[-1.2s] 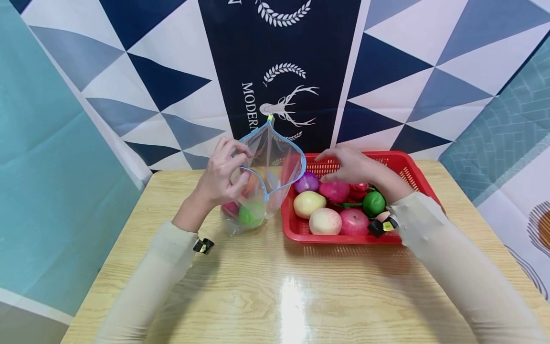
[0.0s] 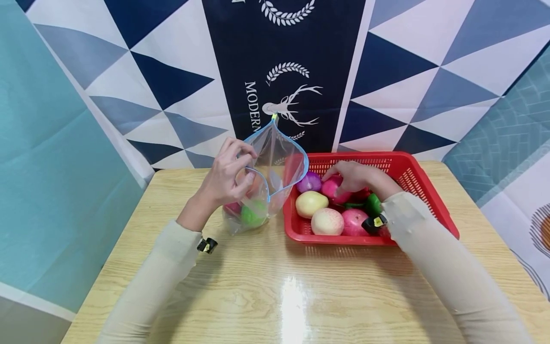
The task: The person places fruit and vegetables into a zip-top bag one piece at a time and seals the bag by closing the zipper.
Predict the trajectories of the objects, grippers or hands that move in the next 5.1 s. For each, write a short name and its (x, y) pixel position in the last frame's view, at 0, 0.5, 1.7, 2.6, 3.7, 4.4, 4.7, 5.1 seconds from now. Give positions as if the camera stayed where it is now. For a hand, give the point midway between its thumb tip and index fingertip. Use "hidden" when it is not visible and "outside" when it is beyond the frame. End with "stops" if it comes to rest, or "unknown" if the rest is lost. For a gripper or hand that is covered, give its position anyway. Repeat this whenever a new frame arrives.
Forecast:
bright pink round fruit: (336, 189) (337, 186) (335, 145) (316, 134) (296, 173) (265, 192) stops
left hand: (259, 172) (259, 172) (271, 169) (273, 168) (268, 169) stops
right hand: (339, 189) (339, 184) (344, 141) (331, 135) (304, 179) (315, 169) (328, 167) (330, 174)

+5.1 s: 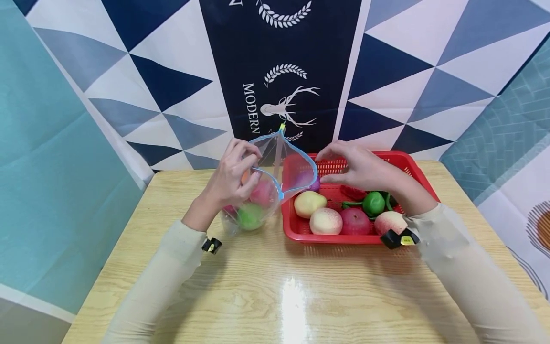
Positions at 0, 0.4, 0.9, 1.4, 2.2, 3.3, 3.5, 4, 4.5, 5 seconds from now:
pale cream peach: (326, 222) (326, 222) (326, 222) (325, 222) (331, 207) (331, 146) (328, 142) (313, 144) (296, 171) (277, 189)
right hand: (328, 174) (324, 206) (327, 225) (331, 230) (337, 212) (344, 152) (342, 149) (329, 155) (308, 181) (308, 187)

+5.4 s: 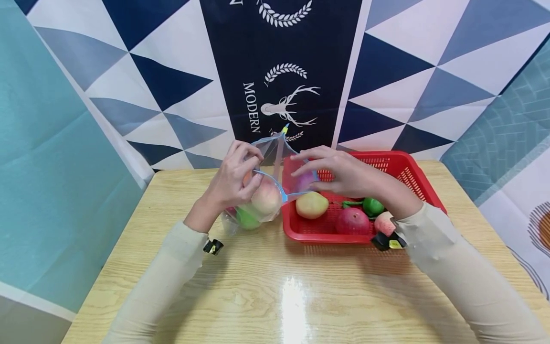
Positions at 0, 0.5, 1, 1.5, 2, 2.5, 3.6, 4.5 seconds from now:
yellow pear: (312, 204) (312, 204) (312, 204) (312, 204) (310, 205) (311, 206) (323, 176) (322, 150)
right hand: (312, 183) (331, 173) (327, 180) (318, 195) (313, 203) (314, 205) (331, 176) (337, 149)

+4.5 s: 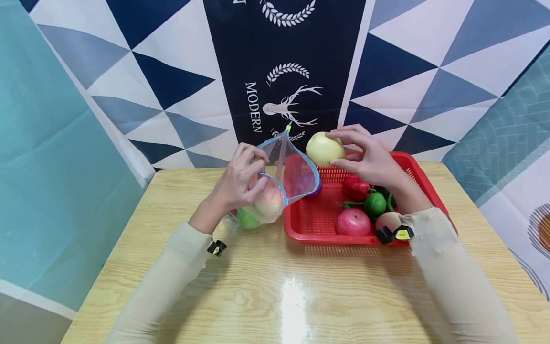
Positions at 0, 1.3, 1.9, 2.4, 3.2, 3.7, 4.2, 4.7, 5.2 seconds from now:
yellow pear: (325, 150) (304, 177) (269, 202) stops
right hand: (339, 150) (315, 184) (311, 179) (319, 173) (321, 167) (316, 177) (313, 182) (314, 195) (315, 188)

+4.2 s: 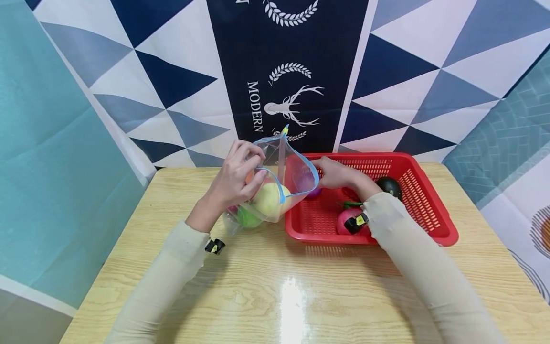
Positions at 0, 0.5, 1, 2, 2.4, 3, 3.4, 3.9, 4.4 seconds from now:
purple onion: (309, 186) (312, 193) (312, 185) (321, 162) (324, 153) (311, 149) (293, 166) (288, 175) (272, 173)
right hand: (313, 182) (315, 195) (316, 188) (326, 159) (331, 148) (321, 148) (300, 167) (306, 163) (315, 152)

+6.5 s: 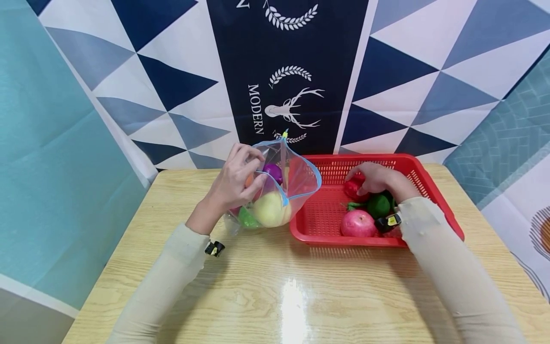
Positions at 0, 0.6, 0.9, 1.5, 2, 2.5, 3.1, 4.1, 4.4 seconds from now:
red bell pepper: (357, 187) (354, 168) (348, 161) (327, 145) (302, 165) (287, 182) stops
right hand: (363, 187) (356, 171) (349, 161) (333, 143) (311, 169) (311, 174) (341, 176) (357, 226) (358, 227)

